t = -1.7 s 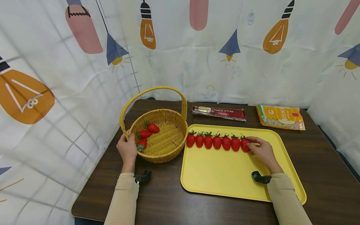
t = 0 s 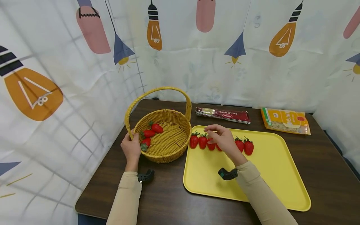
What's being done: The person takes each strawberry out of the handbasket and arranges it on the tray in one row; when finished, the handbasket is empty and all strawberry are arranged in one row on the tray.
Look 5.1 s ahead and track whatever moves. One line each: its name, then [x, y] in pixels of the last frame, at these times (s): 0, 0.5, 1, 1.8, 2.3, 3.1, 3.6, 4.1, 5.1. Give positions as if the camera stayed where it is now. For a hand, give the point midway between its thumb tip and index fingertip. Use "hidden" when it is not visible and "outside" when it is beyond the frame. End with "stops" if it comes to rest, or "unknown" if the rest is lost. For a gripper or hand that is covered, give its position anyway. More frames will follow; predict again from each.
red strawberry with green leaves: [146, 144] [146, 144] [146, 144] [146, 144] [146, 144] [145, 148] [145, 148] [149, 141] [173, 136]
right hand: [202, 131] [167, 137] [150, 139] [142, 138] [138, 144] [138, 149] [136, 151] [139, 145] [167, 134]

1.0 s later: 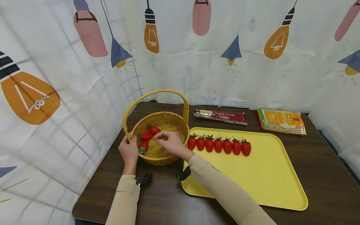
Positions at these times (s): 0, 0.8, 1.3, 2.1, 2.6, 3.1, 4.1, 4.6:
red strawberry with green leaves: [144, 146] [144, 146] [144, 147] [143, 150] [143, 150] [147, 144] [171, 137] [180, 138]
right hand: [148, 141] [140, 141] [136, 147] [136, 152] [134, 153] [137, 147] [165, 136] [176, 135]

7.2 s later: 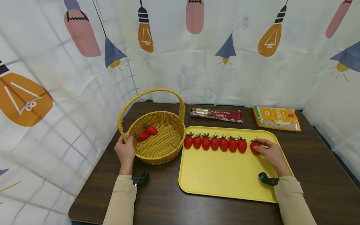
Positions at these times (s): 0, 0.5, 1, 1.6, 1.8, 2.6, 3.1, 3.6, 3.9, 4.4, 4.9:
right hand: [252, 143] [252, 144] [251, 144] [250, 144] [253, 142] [219, 133] [175, 124] [152, 122] [148, 122] [147, 122] [145, 128]

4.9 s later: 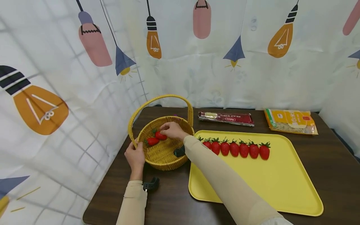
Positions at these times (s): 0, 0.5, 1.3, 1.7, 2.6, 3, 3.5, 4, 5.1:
red strawberry with green leaves: [160, 135] [159, 136] [156, 141] [158, 143] [156, 137] [161, 138] [185, 138] [210, 143] [263, 147]
right hand: [154, 132] [152, 136] [149, 142] [150, 144] [145, 138] [149, 139] [176, 138] [204, 143] [260, 144]

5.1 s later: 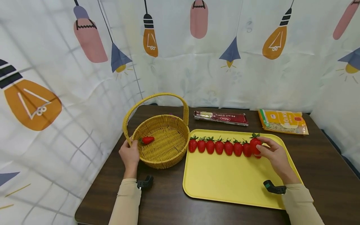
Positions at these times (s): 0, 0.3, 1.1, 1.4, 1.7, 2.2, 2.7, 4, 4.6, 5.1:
red strawberry with green leaves: [256, 146] [267, 146] [272, 152] [271, 152] [270, 152] stops
right hand: [253, 143] [264, 144] [268, 149] [268, 149] [268, 149] [266, 149] [270, 148] [181, 133] [155, 130] [151, 126]

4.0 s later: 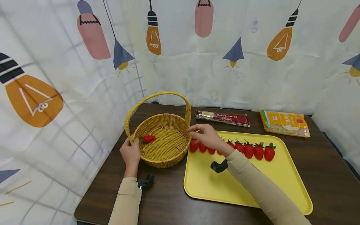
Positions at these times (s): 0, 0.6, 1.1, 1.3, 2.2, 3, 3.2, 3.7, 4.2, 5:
red strawberry with green leaves: [148, 139] [148, 139] [148, 139] [148, 139] [147, 140] [145, 151] [145, 151] [146, 153] [149, 148] [148, 140]
right hand: [183, 133] [157, 129] [153, 125] [150, 124] [139, 140] [138, 149] [137, 150] [136, 150] [138, 146] [137, 135]

